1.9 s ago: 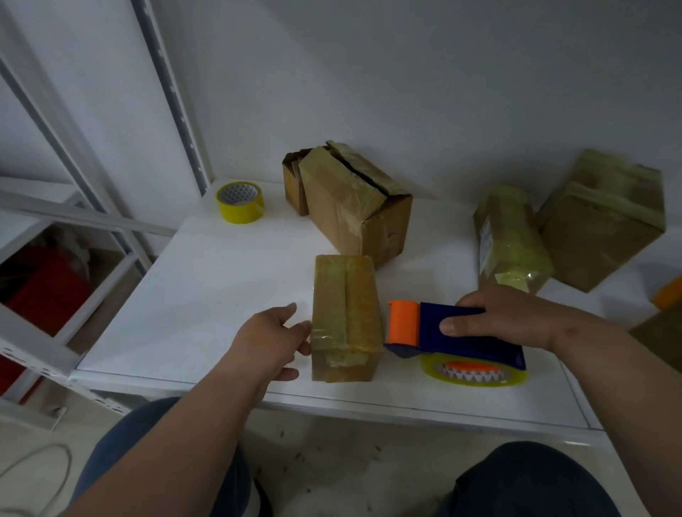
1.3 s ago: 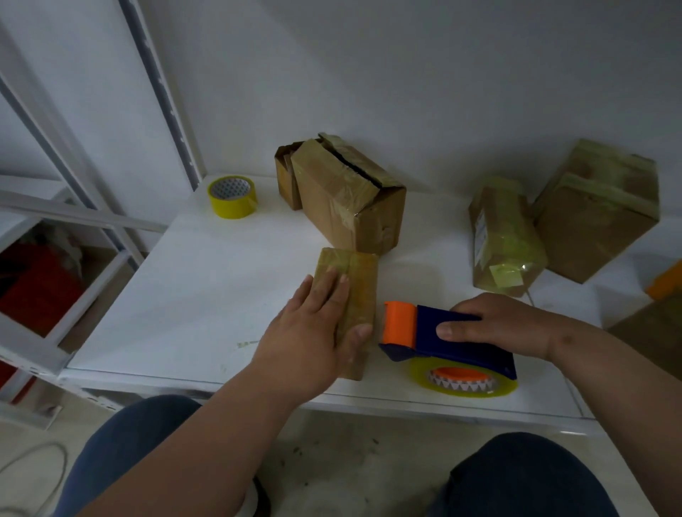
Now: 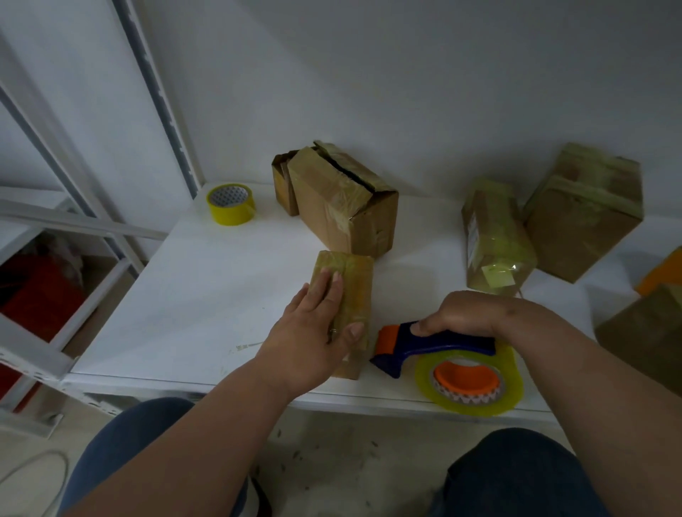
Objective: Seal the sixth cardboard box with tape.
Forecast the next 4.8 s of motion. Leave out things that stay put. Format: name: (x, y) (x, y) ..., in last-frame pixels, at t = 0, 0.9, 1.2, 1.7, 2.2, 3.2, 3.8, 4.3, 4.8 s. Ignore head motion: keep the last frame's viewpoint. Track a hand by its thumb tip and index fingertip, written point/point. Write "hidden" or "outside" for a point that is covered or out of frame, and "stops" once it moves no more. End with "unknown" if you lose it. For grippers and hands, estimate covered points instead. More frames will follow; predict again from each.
blue and orange tape dispenser: (450, 360) (436, 359) (430, 357) (429, 363) (482, 349) (441, 340) (457, 340) (454, 343) (444, 359)
left hand: (360, 321)/(339, 270) (349, 308)/(370, 331) (365, 324)/(368, 341) (359, 327)/(361, 339) (278, 274)/(279, 285) (298, 319)/(282, 296) (357, 318)/(325, 268) stops
right hand: (406, 329)/(434, 333) (451, 372)/(448, 349) (446, 369)/(442, 346) (446, 374)/(436, 350) (497, 350)/(482, 342) (418, 321)/(435, 335) (455, 325)/(457, 339) (426, 332)/(453, 342) (401, 329)/(423, 340)

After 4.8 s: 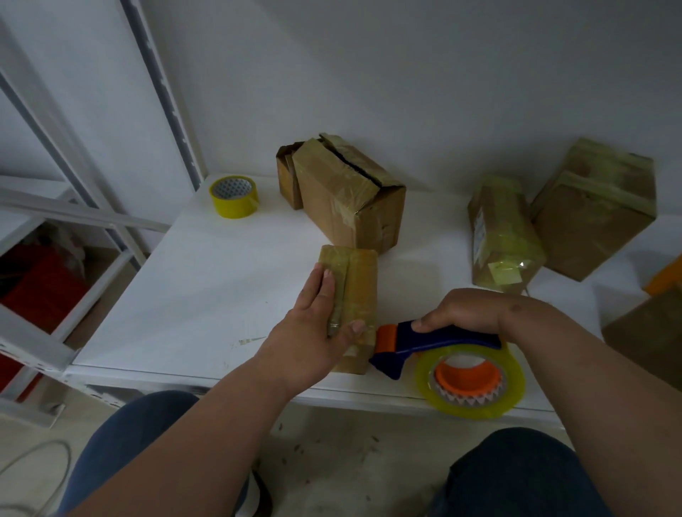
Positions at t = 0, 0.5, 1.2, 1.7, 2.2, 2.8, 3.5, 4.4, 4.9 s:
blue and orange tape dispenser: (450, 357) (483, 343) (469, 321) (445, 355) (438, 381) (429, 388) (444, 346) (434, 306) (408, 318)
small narrow taped cardboard box: (346, 307) (354, 312) (325, 313) (303, 293) stops
left hand: (364, 317)/(330, 263) (372, 338)/(348, 273) (350, 334)/(348, 287) (382, 303)/(390, 306) (386, 344)/(371, 351) (361, 311)/(371, 346) (264, 276)/(263, 294) (249, 277)/(253, 287) (268, 292)/(270, 312)
right hand: (406, 326)/(429, 338) (465, 307)/(486, 338) (464, 306)/(483, 326) (460, 353)/(458, 343) (458, 378)/(448, 362) (454, 385)/(441, 377) (435, 352)/(442, 337) (411, 284)/(426, 297) (380, 299)/(404, 311)

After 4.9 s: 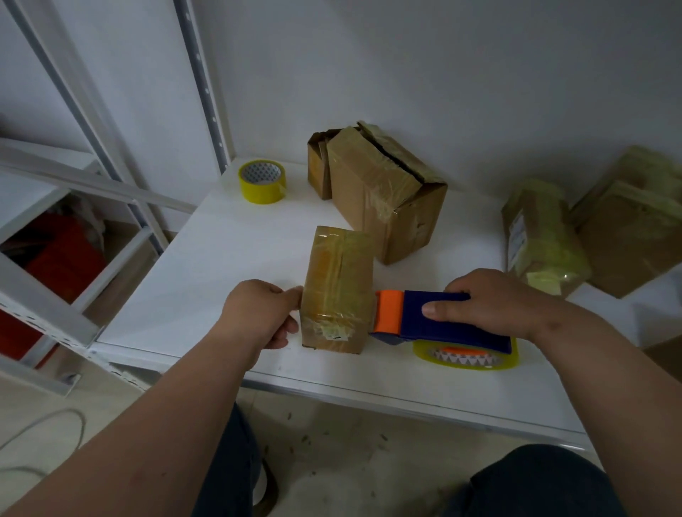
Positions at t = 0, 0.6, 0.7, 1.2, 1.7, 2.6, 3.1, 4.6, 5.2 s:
blue and orange tape dispenser: (447, 325) (445, 317) (445, 321) (465, 313) (480, 361) (487, 349) (488, 319) (449, 334) (500, 348)
small narrow taped cardboard box: (338, 289) (338, 289) (338, 289) (338, 289) (338, 289) (338, 289) (338, 289) (338, 289) (357, 292)
left hand: (299, 284)/(299, 305) (358, 296)/(331, 247) (358, 296)/(331, 247) (381, 314)/(336, 245) (412, 293)/(408, 305) (324, 273)/(330, 281) (284, 265)/(287, 272) (360, 292)/(317, 244) (394, 325)/(330, 250)
right hand: (418, 303)/(441, 317) (408, 293)/(437, 308) (410, 291)/(442, 305) (438, 288)/(467, 306) (507, 365)/(482, 342) (516, 356)/(484, 343) (471, 304)/(477, 311) (418, 304)/(437, 320) (480, 314)/(497, 342)

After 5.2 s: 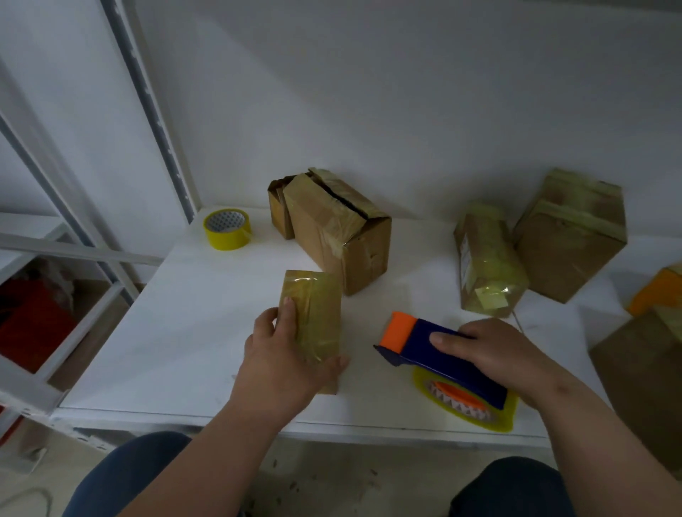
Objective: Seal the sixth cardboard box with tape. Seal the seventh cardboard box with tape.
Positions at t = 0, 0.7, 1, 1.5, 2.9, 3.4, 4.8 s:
blue and orange tape dispenser: (448, 365) (520, 277) (550, 263) (542, 271) (479, 308) (450, 316) (514, 333)
small narrow taped cardboard box: (310, 327) (439, 289) (469, 256) (457, 251) stops
cardboard box with white shipping label: (338, 230) (338, 230) (338, 230) (343, 234) (330, 356) (337, 367) (337, 365)
left hand: (349, 354)/(286, 290) (458, 323)/(407, 260) (481, 283)/(445, 232) (382, 231)/(377, 185) (273, 377)/(310, 336) (312, 356)/(323, 319) (140, 211)/(136, 216)
right hand: (425, 335)/(445, 359) (531, 268)/(532, 300) (567, 262)/(560, 287) (549, 271)/(554, 291) (494, 325)/(496, 310) (496, 322)/(471, 290) (527, 307)/(505, 314)

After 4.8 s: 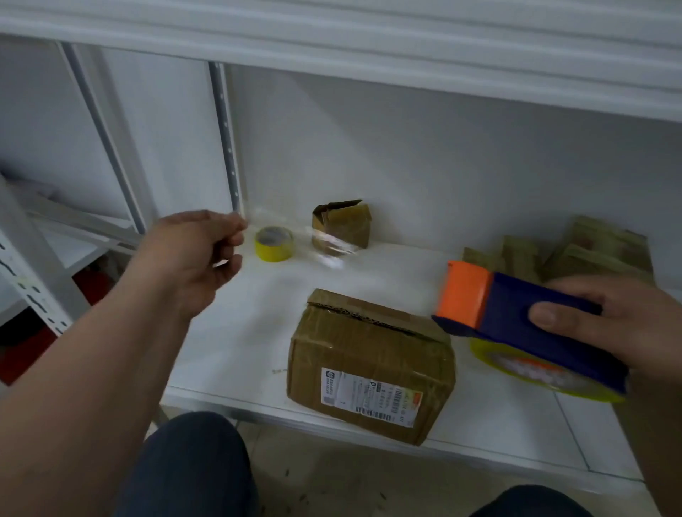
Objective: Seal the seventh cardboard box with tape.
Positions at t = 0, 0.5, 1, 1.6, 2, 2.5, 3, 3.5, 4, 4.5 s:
blue and orange tape dispenser: (531, 330) (552, 348) (531, 358) (519, 379) (523, 378) (543, 355) (529, 371) (524, 389) (536, 388) (531, 404)
left hand: (243, 219)/(244, 222) (287, 279)/(288, 284) (294, 304)/(294, 318) (294, 302)/(286, 287) (401, 391)/(395, 304) (402, 382)/(394, 302) (401, 384)/(393, 304) (400, 383)/(392, 303) (402, 384)/(393, 305) (405, 385)/(393, 304)
right hand: (541, 306)/(525, 321) (546, 330)/(548, 350) (521, 334)/(525, 357) (506, 369)/(505, 378) (518, 363)/(508, 375) (549, 331)/(526, 350) (528, 346)/(520, 369) (518, 371)/(505, 385) (502, 366)/(520, 381) (486, 363)/(495, 381)

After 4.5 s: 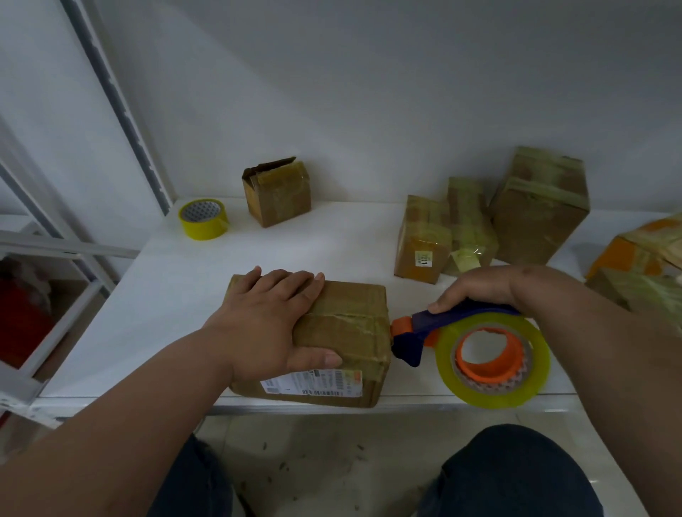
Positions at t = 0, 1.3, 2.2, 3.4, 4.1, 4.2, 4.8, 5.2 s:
blue and orange tape dispenser: (474, 346) (445, 335) (422, 339) (482, 275) (452, 310) (450, 315) (447, 328) (455, 338)
left hand: (337, 355)/(326, 267) (366, 299)/(372, 308) (333, 293)/(345, 303) (193, 281)/(196, 286) (220, 310)/(227, 322) (208, 299)/(216, 282) (335, 320)/(305, 265) (335, 323)/(303, 265)
right hand: (429, 313)/(439, 329) (487, 325)/(450, 301) (438, 337)/(424, 325) (476, 256)/(477, 274) (438, 299)/(448, 305) (437, 304)/(445, 312) (425, 304)/(435, 321) (422, 307)/(429, 325)

